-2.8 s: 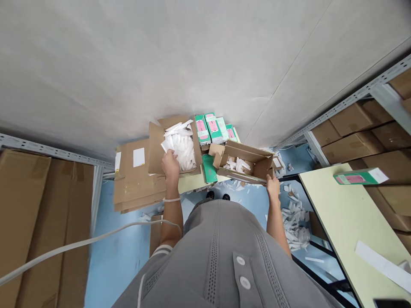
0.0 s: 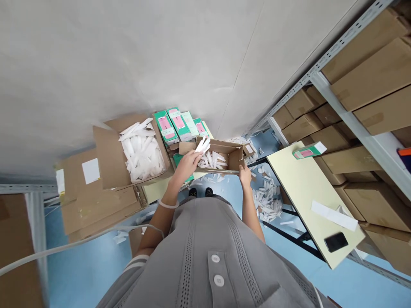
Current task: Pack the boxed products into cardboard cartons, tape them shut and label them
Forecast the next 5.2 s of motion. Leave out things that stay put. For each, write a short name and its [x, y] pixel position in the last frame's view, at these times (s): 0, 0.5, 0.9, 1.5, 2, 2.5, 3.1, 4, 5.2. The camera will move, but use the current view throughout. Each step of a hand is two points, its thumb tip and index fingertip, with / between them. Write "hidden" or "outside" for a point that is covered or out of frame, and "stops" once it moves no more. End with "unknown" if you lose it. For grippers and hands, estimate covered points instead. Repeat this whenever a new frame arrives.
small brown cardboard carton: [220, 157] [219, 156] [217, 154] [213, 159] [225, 173] [288, 206] [339, 201] [342, 192] [347, 191]
handful of white paper strips: [203, 146] [202, 151] [195, 157] hidden hidden hidden hidden hidden hidden
left hand: [202, 158]/[206, 154] [199, 159]/[203, 159] [192, 156]/[197, 153] [190, 162]/[189, 155] [196, 173]/[196, 157] [260, 196]/[262, 183] [318, 187]/[322, 178] [325, 182]/[319, 165] unknown

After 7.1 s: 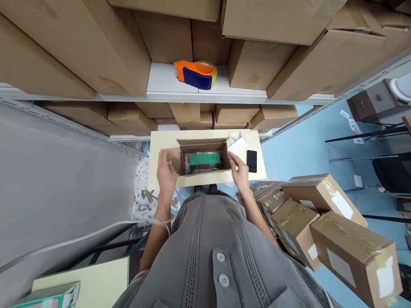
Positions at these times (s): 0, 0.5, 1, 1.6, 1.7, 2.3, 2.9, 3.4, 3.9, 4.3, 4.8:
left hand: [171, 163]/[165, 150] [174, 166]/[164, 152] [184, 164]/[185, 159] [182, 173]/[180, 175] [182, 171]/[180, 173] [183, 168]/[178, 170] [183, 168]/[179, 159] [180, 169]/[182, 158] [196, 168]/[191, 156] stops
right hand: [231, 161]/[228, 152] [227, 162]/[226, 151] [224, 162]/[224, 155] [232, 166]/[232, 166] [231, 164]/[232, 164] [223, 155]/[226, 150] [202, 166]/[202, 153] [201, 166]/[202, 154] [200, 167]/[202, 154] [199, 110]/[198, 97] [187, 76]/[199, 73]

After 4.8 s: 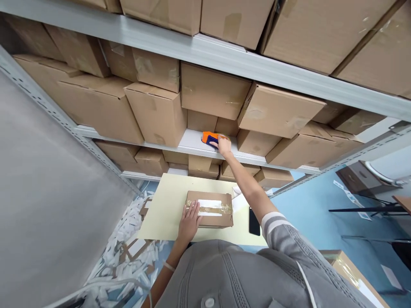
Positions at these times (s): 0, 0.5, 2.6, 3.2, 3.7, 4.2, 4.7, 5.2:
orange and blue tape dispenser: [214, 140] [228, 191] [225, 206] [221, 205] [221, 207] [221, 206] [244, 204] [248, 209]
left hand: [201, 217]/[200, 205] [201, 217]/[201, 204] [214, 205]/[213, 201] [184, 204]/[182, 204] [185, 208]/[187, 210] [194, 200]/[188, 195] stops
right hand: [210, 142]/[218, 141] [230, 176]/[239, 188] [228, 195]/[233, 208] [225, 195]/[230, 205] [225, 196]/[230, 206] [224, 196]/[229, 204] [246, 193]/[252, 203] [251, 200]/[255, 204]

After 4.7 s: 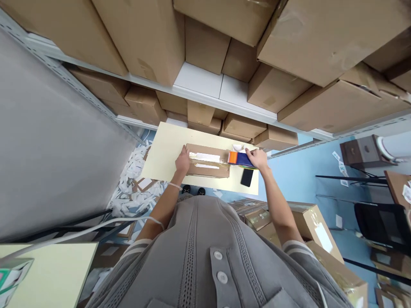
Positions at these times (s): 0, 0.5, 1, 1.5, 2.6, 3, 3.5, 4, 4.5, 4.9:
small brown cardboard carton: [207, 161] [207, 161] [207, 161] [185, 162] [187, 142] stops
orange and blue tape dispenser: [241, 159] [243, 164] [239, 164] [217, 171] [214, 156] [213, 156] [217, 172] [206, 178] [195, 176] [218, 179]
left hand: [189, 151]/[184, 146] [189, 151]/[185, 146] [189, 151]/[185, 147] [184, 168]/[178, 154] [204, 134]/[197, 133] [205, 165]/[211, 154] [208, 161]/[211, 152] stops
right hand: [246, 150]/[249, 159] [249, 157]/[251, 162] [242, 156]/[244, 161] [223, 163]/[225, 170] [219, 155]/[218, 153] [214, 160]/[217, 151] [220, 174]/[220, 165] [209, 178]/[207, 169] [197, 172]/[197, 167] [221, 172]/[218, 170]

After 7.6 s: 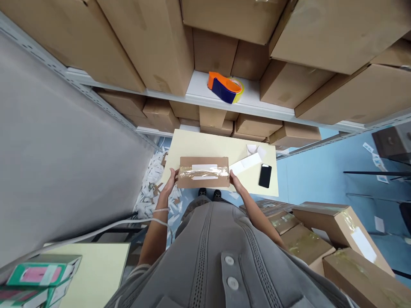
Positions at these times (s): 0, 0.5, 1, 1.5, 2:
small brown cardboard carton: [204, 172] [204, 172] [204, 172] [203, 157] [203, 167]
left hand: [173, 167]/[185, 169] [190, 169]/[185, 168] [188, 168]/[185, 167] [186, 172]/[179, 160] [169, 170]/[178, 168]
right hand: [230, 169]/[222, 173] [218, 169]/[225, 167] [222, 169]/[225, 166] [223, 171]/[228, 158] [227, 166]/[223, 165]

